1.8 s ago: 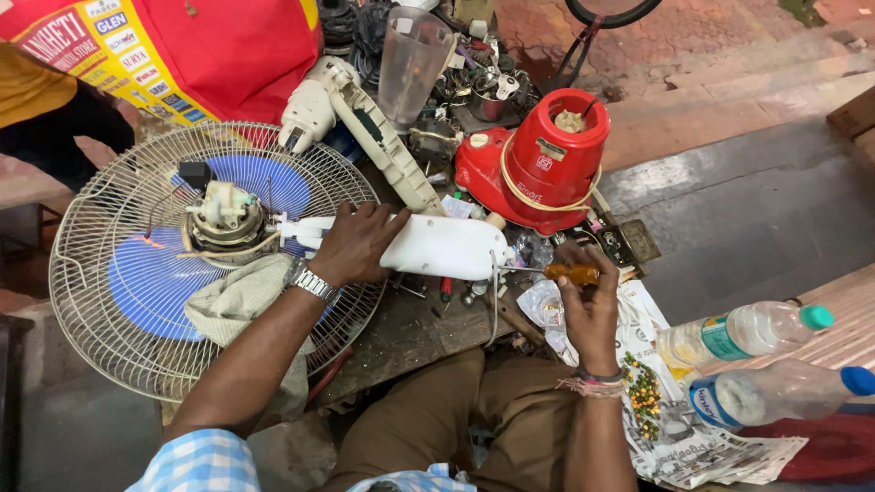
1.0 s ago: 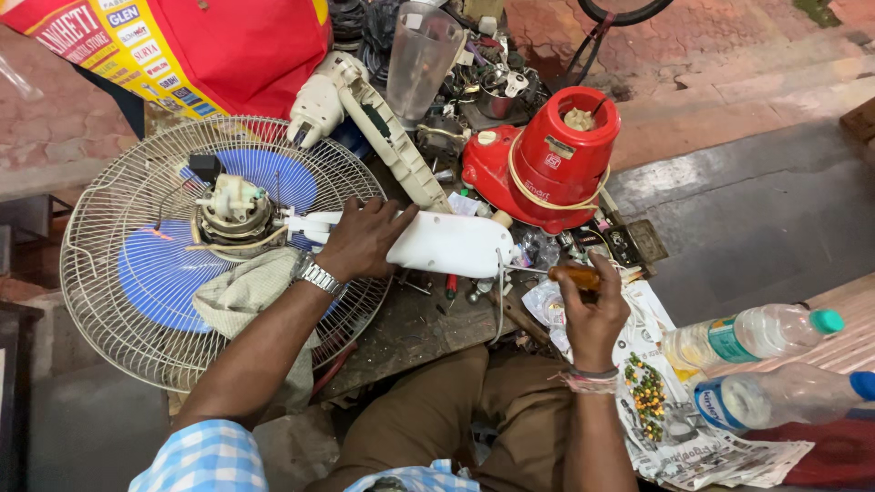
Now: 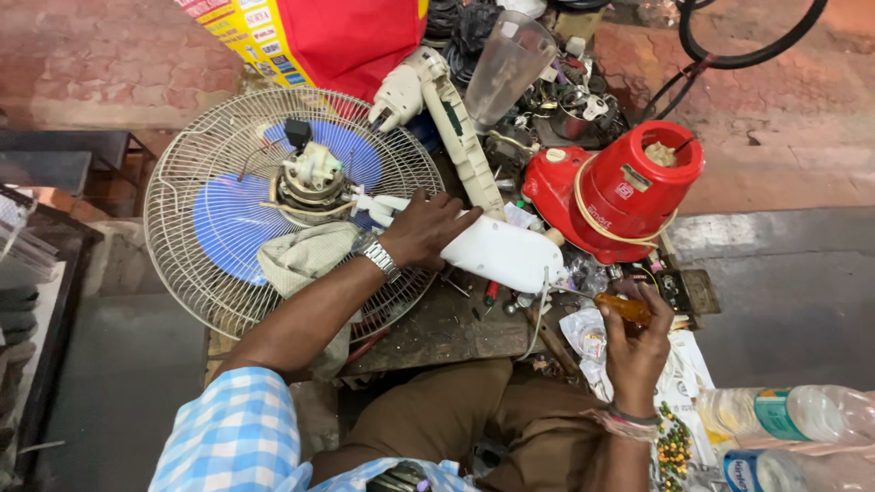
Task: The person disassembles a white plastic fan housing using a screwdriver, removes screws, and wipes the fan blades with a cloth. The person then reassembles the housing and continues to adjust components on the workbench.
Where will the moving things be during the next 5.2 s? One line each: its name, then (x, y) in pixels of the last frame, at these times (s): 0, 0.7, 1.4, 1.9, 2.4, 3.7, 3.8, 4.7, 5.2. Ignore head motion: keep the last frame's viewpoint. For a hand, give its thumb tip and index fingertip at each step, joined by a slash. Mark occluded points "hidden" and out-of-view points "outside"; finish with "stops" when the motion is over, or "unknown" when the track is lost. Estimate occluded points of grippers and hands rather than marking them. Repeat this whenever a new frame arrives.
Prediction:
orange-handled screwdriver: (602, 299) (602, 298) (591, 337) (464, 338) stops
white plastic fan housing: (468, 241) (468, 241) (455, 234) (450, 234) (444, 233) (436, 236) stops
crumpled clear plastic bag: (588, 273) (588, 273) (588, 273) (588, 273) (588, 273) (648, 286) (648, 290) (640, 295) (640, 295)
left hand: (434, 265)/(476, 206) (434, 264)/(474, 207) (420, 259)/(455, 198) (415, 257)/(446, 196) (401, 254)/(428, 195) (400, 253)/(414, 200) stops
right hand: (607, 307)/(639, 287) (611, 304)/(646, 286) (597, 355)/(649, 345) (476, 352)/(491, 340) (479, 348)/(473, 331) (641, 304)/(661, 298) (641, 307)/(668, 299) (582, 318)/(594, 304) (564, 316)/(566, 304)

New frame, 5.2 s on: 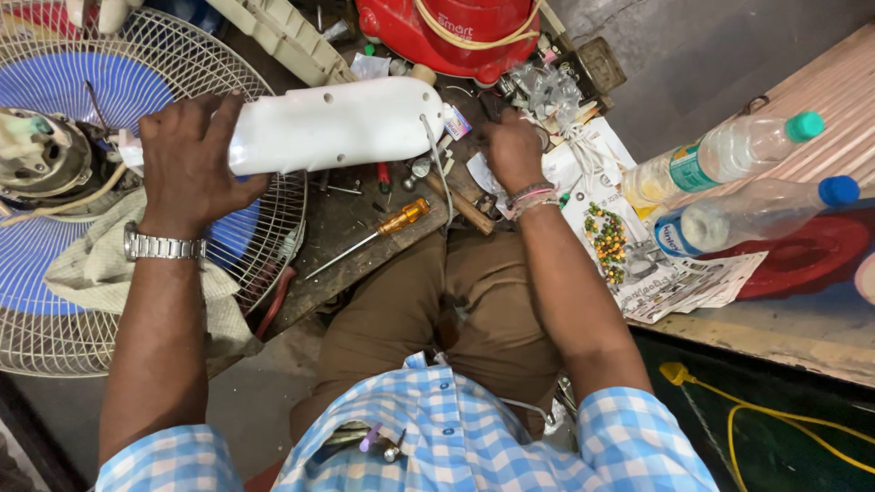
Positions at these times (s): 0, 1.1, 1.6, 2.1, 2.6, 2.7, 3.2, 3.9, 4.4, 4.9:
right hand: (483, 150)/(481, 135) (447, 137)/(446, 126) (488, 122)/(487, 111) (469, 120)/(470, 110) (465, 130)/(471, 121) (462, 128)/(469, 118) (486, 99)/(479, 85) (486, 98)/(484, 82) (477, 101)/(480, 87) (456, 140)/(453, 129)

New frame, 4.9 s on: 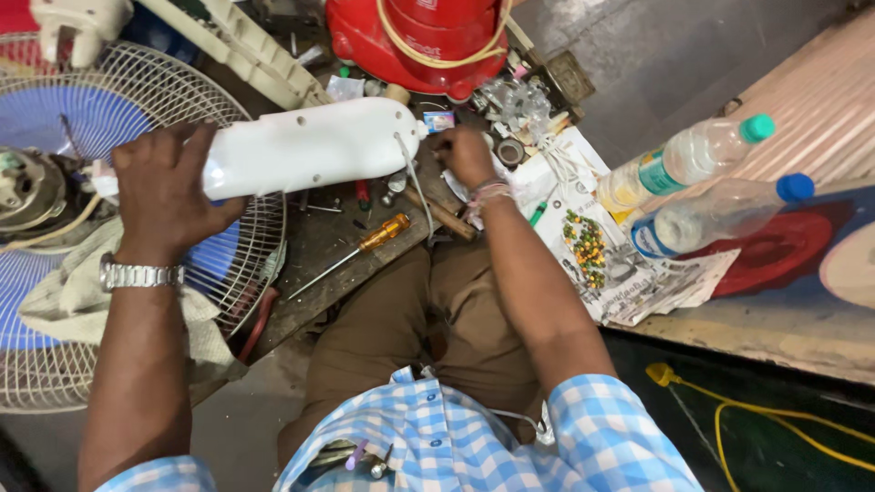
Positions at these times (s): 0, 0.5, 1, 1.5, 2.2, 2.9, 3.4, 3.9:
grey wiping cloth: (78, 291) (78, 291) (78, 291) (78, 291) (78, 291) (78, 291) (78, 291) (132, 303)
left hand: (239, 195)/(210, 136) (241, 195)/(211, 141) (244, 195)/(212, 139) (244, 193)/(213, 138) (243, 195)/(215, 135) (247, 196)/(221, 127) (277, 275)/(279, 248) (168, 316)/(159, 282)
right hand: (435, 154)/(431, 144) (481, 127)/(476, 117) (507, 134)/(512, 132) (509, 130)/(512, 126) (515, 118)/(519, 113) (472, 122)/(481, 120) (458, 118)/(460, 113) (379, 190)/(373, 173)

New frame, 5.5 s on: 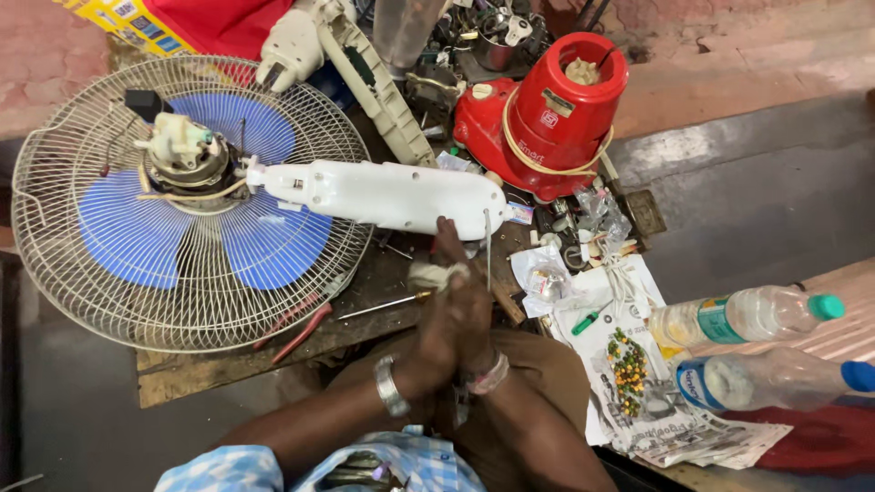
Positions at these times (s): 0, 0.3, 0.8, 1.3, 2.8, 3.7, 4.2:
white plastic fan housing: (380, 194) (380, 194) (380, 194) (382, 195) (397, 190) (390, 192) (390, 192)
grey wiping cloth: (437, 276) (429, 241) (299, 128) (488, 181) (254, 155) (420, 253) (469, 250)
left hand: (439, 280)/(450, 238) (470, 327)/(456, 265) (349, 179)/(319, 145) (510, 229)/(502, 186) (266, 221)/(269, 176) (431, 281)/(446, 253) (482, 341)/(480, 286)
right hand: (458, 277)/(448, 236) (475, 269)/(450, 234) (441, 262)/(444, 242) (492, 233)/(509, 206) (504, 206)/(522, 194) (438, 248)/(443, 229) (509, 226)/(486, 221)

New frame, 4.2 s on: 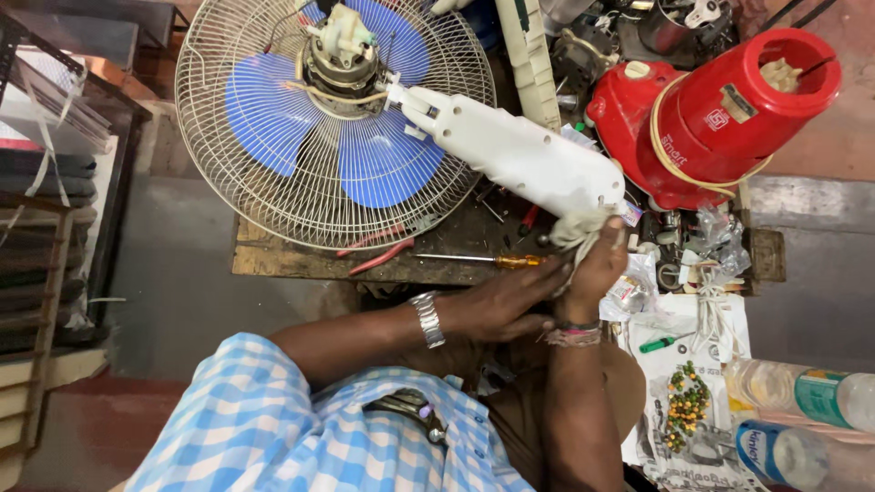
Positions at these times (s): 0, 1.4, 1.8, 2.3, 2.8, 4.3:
grey wiping cloth: (580, 232) (370, 168) (371, 171) (375, 171) (373, 171) (342, 168)
left hand: (548, 326)/(567, 272) (389, 160)/(371, 169) (386, 159)/(370, 163) (386, 163)/(371, 163) (399, 167)/(377, 163) (418, 131)/(406, 135)
right hand: (621, 222)/(594, 210) (512, 241)/(527, 216) (546, 229)/(571, 147) (550, 233)/(570, 146) (548, 223)/(575, 151) (636, 174)/(622, 184)

